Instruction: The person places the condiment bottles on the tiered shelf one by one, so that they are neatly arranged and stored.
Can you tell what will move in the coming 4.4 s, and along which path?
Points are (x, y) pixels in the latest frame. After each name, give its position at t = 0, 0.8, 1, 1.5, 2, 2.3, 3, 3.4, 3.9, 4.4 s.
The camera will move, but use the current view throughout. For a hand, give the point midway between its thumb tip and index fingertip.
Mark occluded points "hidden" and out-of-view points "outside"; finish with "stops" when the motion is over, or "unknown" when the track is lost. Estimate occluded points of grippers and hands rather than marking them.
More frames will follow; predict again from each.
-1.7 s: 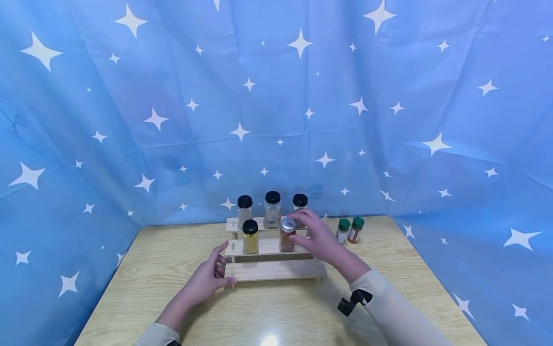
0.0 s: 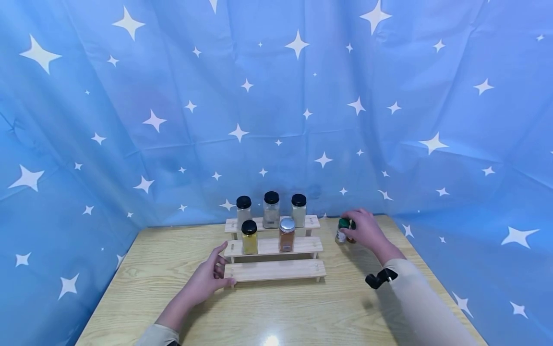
green-capped bottle of pale spice: (342, 231) (336, 232) (328, 238) (299, 255) (270, 261) (260, 261) (256, 264) stops
right hand: (347, 224) (341, 222) (333, 228) (302, 247) (272, 254) (262, 255) (257, 257) (257, 258) (303, 244) (359, 216)

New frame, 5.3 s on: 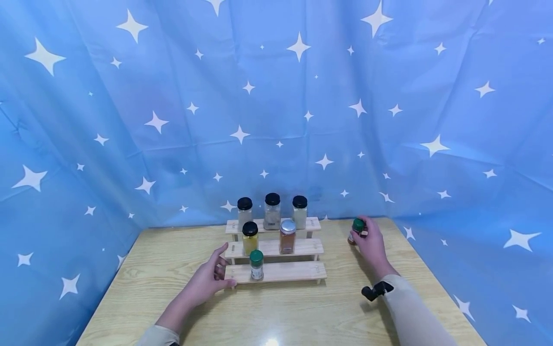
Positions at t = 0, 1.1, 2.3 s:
green-capped bottle of red spice: (355, 232) (342, 238) (302, 260)
right hand: (362, 224) (347, 230) (306, 257)

